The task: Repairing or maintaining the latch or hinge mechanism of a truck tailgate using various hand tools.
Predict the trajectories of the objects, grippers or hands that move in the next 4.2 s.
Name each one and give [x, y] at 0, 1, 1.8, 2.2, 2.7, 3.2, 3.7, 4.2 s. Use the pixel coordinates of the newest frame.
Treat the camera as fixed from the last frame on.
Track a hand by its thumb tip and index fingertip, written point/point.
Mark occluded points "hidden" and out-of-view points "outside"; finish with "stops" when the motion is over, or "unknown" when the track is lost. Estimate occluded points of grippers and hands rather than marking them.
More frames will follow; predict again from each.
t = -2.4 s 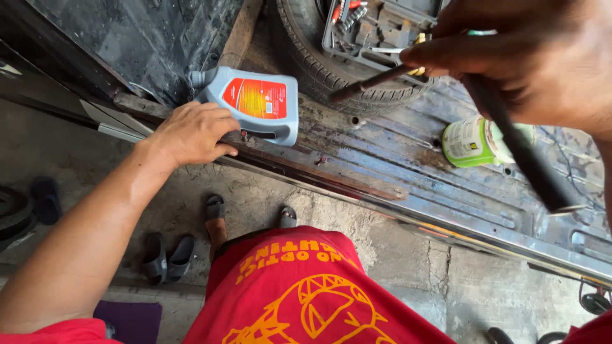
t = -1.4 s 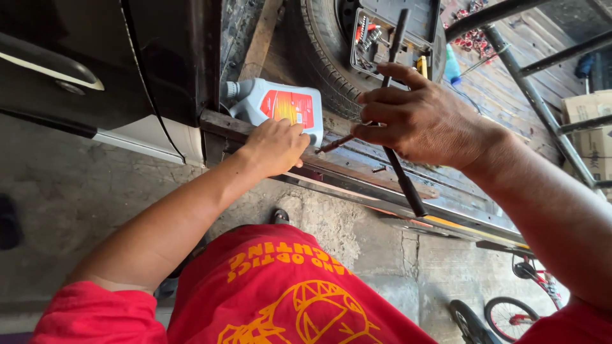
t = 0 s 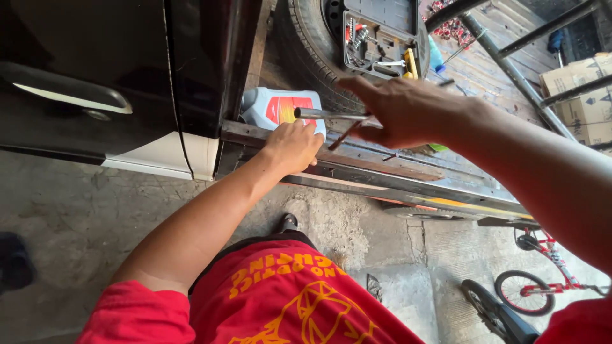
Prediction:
black three-way socket wrench: [361, 118] [377, 122] [410, 130] [406, 125] [371, 113] [371, 111] [402, 114] [369, 113]
left hand: [316, 163]/[312, 144] [321, 86]/[337, 100] [399, 214]/[426, 142] [431, 214]/[435, 159] [384, 170]/[372, 175] [370, 22]/[375, 45] [397, 204]/[406, 140] [377, 175]/[379, 175]
right hand: [351, 138]/[346, 90] [410, 115]/[418, 109] [385, 200]/[433, 134] [461, 176]/[454, 100] [387, 26]/[370, 45] [389, 193]/[398, 175] [380, 184]/[389, 164] [391, 17]/[364, 19]

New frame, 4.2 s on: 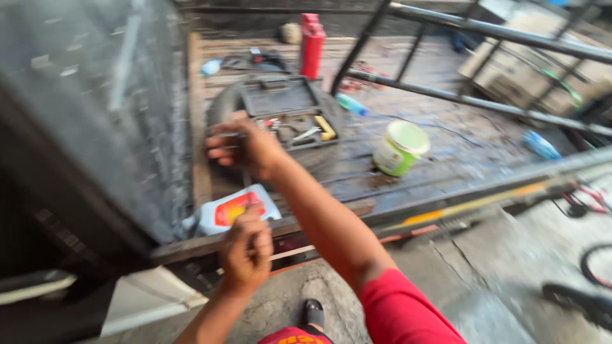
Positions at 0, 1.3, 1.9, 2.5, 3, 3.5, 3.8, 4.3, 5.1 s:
black three-way socket wrench: [248, 186] [245, 183] [245, 185] [246, 188] [251, 200] [255, 197] [261, 193] [259, 194] [244, 188]
left hand: [259, 231]/[262, 230] [222, 200]/[234, 168] [239, 222]/[241, 227] [235, 139]/[240, 141] [267, 217]/[253, 189] [270, 217]/[261, 197] [229, 174]/[260, 176] [248, 171]/[270, 177] [263, 211]/[257, 209]
right hand: [238, 117]/[224, 127] [250, 221]/[245, 202] [246, 130]/[239, 133] [265, 243]/[260, 215] [281, 180]/[269, 175] [244, 123]/[244, 138] [317, 162]/[308, 170] [258, 244]/[241, 228] [235, 202]/[253, 195]

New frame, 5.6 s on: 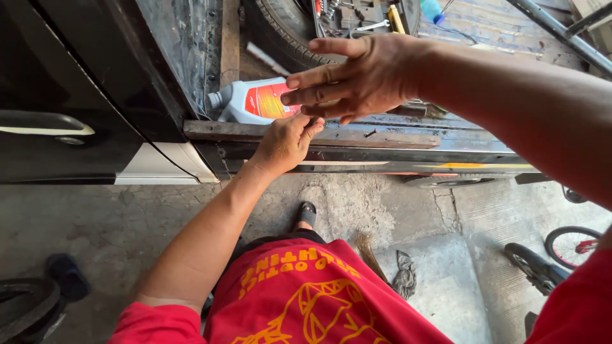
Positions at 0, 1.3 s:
black three-way socket wrench: [306, 86] [404, 52]
left hand: [320, 124]/[315, 123] [302, 150]/[300, 133]
right hand: [339, 105]/[307, 104] [412, 41]/[420, 50]

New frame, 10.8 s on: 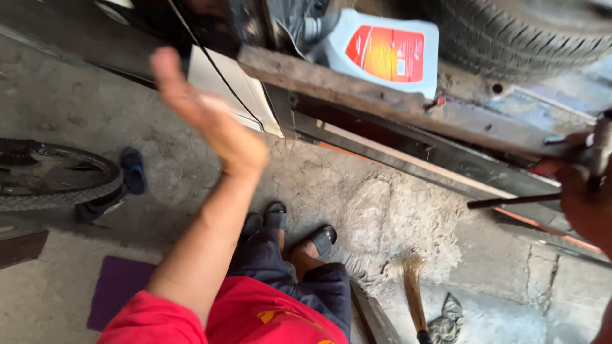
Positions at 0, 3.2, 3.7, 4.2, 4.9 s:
black three-way socket wrench: [579, 186] hidden hidden outside outside

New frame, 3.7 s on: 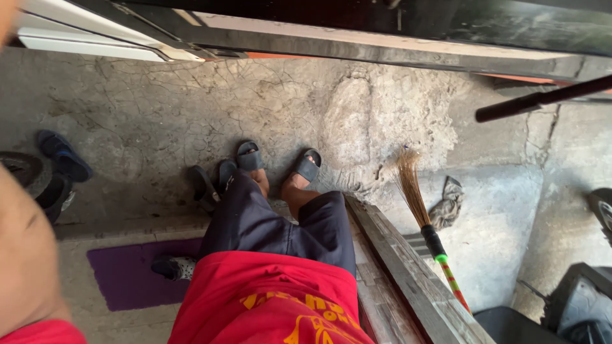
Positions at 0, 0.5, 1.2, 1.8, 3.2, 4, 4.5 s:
black three-way socket wrench: hidden [607, 78] outside outside [582, 292] [375, 228] [372, 192]

